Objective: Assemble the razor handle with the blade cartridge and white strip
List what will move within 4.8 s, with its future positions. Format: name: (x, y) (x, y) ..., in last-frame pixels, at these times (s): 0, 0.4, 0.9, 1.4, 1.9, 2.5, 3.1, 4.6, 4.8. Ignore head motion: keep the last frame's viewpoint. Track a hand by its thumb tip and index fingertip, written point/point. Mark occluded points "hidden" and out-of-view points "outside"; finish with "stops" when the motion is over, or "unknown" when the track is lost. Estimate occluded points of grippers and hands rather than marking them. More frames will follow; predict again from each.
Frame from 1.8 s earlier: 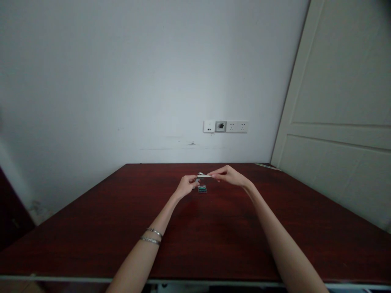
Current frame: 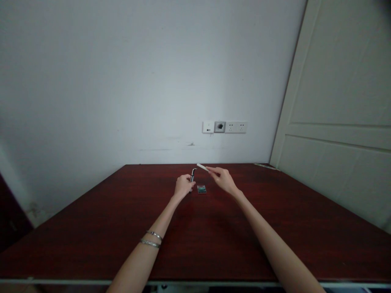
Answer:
black and silver razor handle: (192, 178) (192, 179) (193, 178) (196, 178) (197, 177) (199, 181) (199, 177) (196, 176) (196, 179)
white toothbrush-like strip: (209, 172) (207, 175) (209, 170) (207, 183) (205, 187) (204, 186) (204, 196) (207, 186) (211, 175)
left hand: (195, 183)/(194, 183) (195, 183)/(195, 182) (195, 182)/(195, 181) (200, 181)/(200, 179) (202, 180)/(201, 178) (203, 182)/(203, 180) stops
right hand: (210, 173)/(206, 168) (208, 176)/(203, 172) (210, 171)/(207, 167) (202, 177)/(204, 181) (201, 180)/(203, 183) (200, 180)/(202, 183) (201, 187)/(201, 191) (210, 188)/(201, 180) (214, 179)/(206, 171)

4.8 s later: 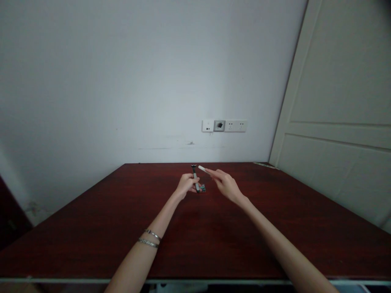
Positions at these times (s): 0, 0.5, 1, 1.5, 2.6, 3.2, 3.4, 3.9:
white toothbrush-like strip: (211, 174) (211, 170) (215, 171) (215, 174) (213, 189) (210, 196) stops
right hand: (214, 177)/(206, 169) (215, 171)/(206, 165) (217, 173)/(210, 166) (214, 174)/(211, 171) (209, 187)/(206, 187) (208, 196)/(204, 196) (209, 196)/(204, 194) (202, 186)/(200, 186)

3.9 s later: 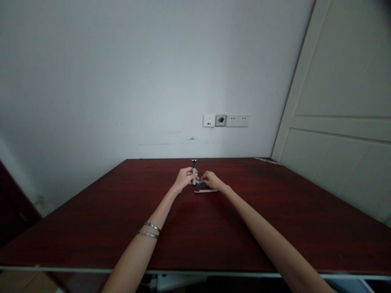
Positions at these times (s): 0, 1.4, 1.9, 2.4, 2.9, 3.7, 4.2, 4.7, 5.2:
razor blade cartridge: (202, 184) (201, 182) (201, 173) (200, 175) (198, 173) (200, 163) (201, 165) (198, 163) (198, 164)
right hand: (203, 181)/(200, 181) (202, 180)/(201, 181) (203, 173)/(202, 174) (202, 171)/(200, 172) (203, 175)/(199, 173) (204, 162)/(202, 163) (205, 164)/(203, 165) (203, 162)/(201, 163) (200, 162)/(198, 164)

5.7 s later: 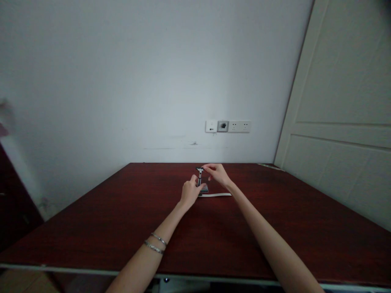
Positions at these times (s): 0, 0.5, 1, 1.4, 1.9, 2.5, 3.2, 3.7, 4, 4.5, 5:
black and silver razor handle: (200, 179) (199, 179) (200, 179) (199, 180) (199, 179) (199, 179) (193, 179) (193, 178) (193, 179) (211, 179) (213, 184)
razor blade cartridge: (200, 168) (200, 169) (201, 170) (200, 170) (199, 169) (200, 168) (194, 166) (190, 166) (190, 166) (209, 171) (211, 177)
left hand: (204, 183)/(199, 183) (204, 184)/(200, 183) (204, 183)/(202, 185) (204, 182)/(202, 186) (202, 180)/(201, 183) (203, 179)/(201, 183) (199, 174)/(199, 183) (196, 173)/(198, 177) (196, 172)/(199, 177) (191, 178)/(190, 179) (190, 182)/(190, 180)
right hand: (204, 167)/(201, 169) (203, 167)/(201, 169) (203, 168)/(201, 170) (203, 169)/(202, 171) (203, 169)/(201, 172) (204, 168)/(201, 170) (205, 167)/(204, 169) (195, 187)/(199, 190) (196, 187)/(199, 193) (212, 186)/(217, 190) (213, 190)/(215, 190)

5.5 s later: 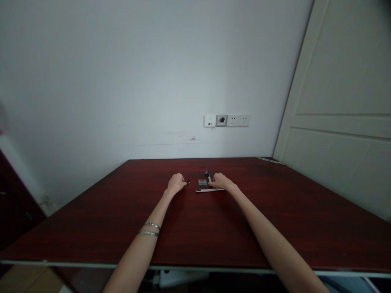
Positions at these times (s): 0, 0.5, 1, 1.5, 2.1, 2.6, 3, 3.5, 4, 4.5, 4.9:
razor blade cartridge: (188, 181) (188, 182) (189, 182) (199, 173) (200, 175) (200, 175) (200, 176) (195, 170) (197, 170) (199, 175) (199, 186)
left hand: (186, 184)/(185, 184) (189, 184)/(188, 185) (188, 185)/(188, 185) (195, 176)/(196, 176) (199, 178)/(198, 176) (199, 177)/(199, 178) (198, 177)/(199, 180) (195, 170)/(195, 171) (197, 171)/(196, 172) (198, 178)/(198, 179) (197, 185)/(198, 186)
right hand: (210, 184)/(214, 185) (210, 179)/(214, 183) (210, 178)/(214, 182) (203, 175)/(201, 172) (203, 175)/(202, 174) (202, 175)/(201, 175) (202, 176)/(201, 177) (202, 172)/(201, 169) (199, 174)/(197, 172) (202, 171)/(201, 171) (201, 181)/(199, 182)

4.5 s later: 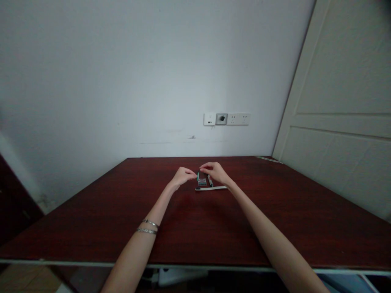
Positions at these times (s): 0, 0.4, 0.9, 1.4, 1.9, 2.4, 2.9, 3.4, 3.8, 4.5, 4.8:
razor blade cartridge: (199, 173) (198, 184) (198, 186) (198, 171) (199, 172) (202, 173) (201, 175) (202, 180) stops
left hand: (197, 176)/(197, 177) (197, 184)/(197, 185) (196, 185)/(196, 186) (197, 175)/(197, 168) (195, 174)/(197, 173) (200, 175)/(202, 175) (198, 178)/(201, 176) (199, 184)/(202, 175) stops
right hand: (201, 170)/(200, 170) (200, 179)/(198, 180) (200, 182)/(198, 184) (203, 169)/(201, 169) (203, 170)/(201, 169) (204, 171)/(204, 174) (203, 174)/(202, 177) (204, 178)/(203, 178) (206, 179)/(203, 180) (207, 178)/(203, 180) (211, 175)/(207, 176)

